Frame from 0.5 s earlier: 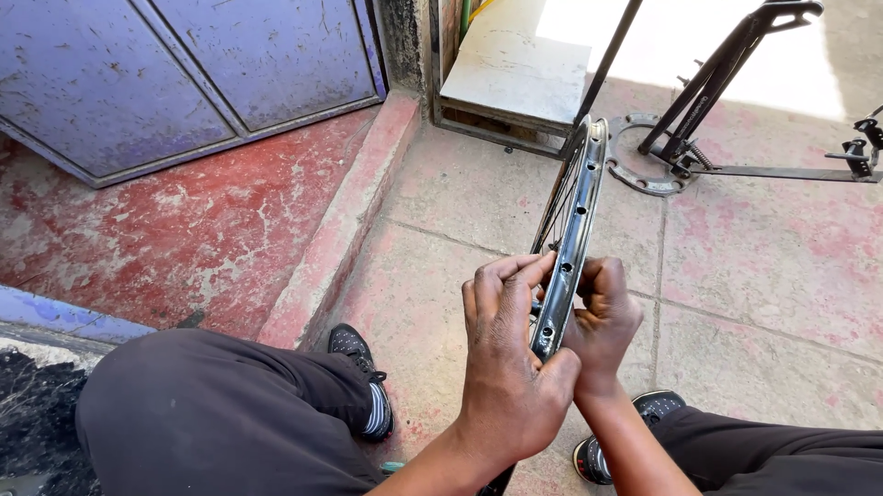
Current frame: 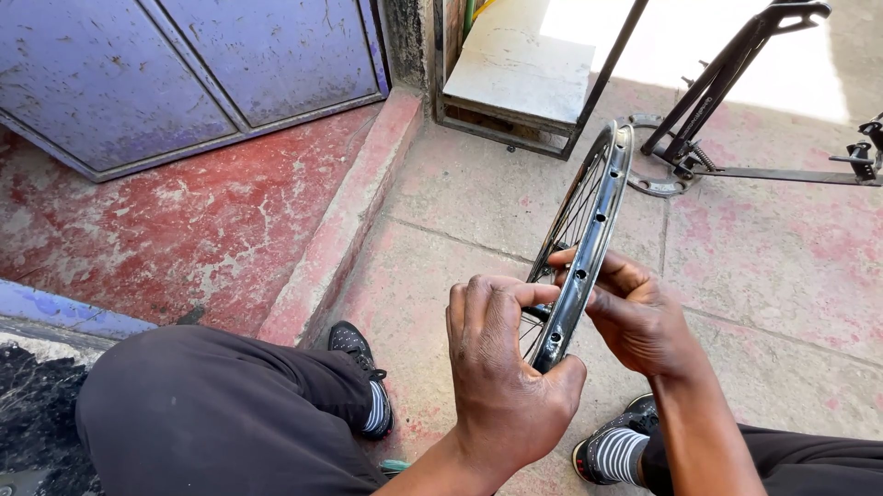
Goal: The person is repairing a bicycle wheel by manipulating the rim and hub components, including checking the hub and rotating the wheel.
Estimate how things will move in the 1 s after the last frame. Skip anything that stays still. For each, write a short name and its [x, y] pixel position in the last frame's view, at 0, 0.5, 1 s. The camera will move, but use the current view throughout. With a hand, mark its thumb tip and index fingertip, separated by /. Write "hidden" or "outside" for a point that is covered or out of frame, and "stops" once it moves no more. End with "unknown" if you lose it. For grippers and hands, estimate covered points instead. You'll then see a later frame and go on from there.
black spoked bicycle wheel: [570, 287] [566, 287] [543, 284]
left hand: [558, 360]/[546, 301] [555, 364]/[565, 268] [543, 339]/[535, 285]
right hand: [581, 296]/[558, 262] [585, 271]/[600, 262] [567, 252]/[582, 251]

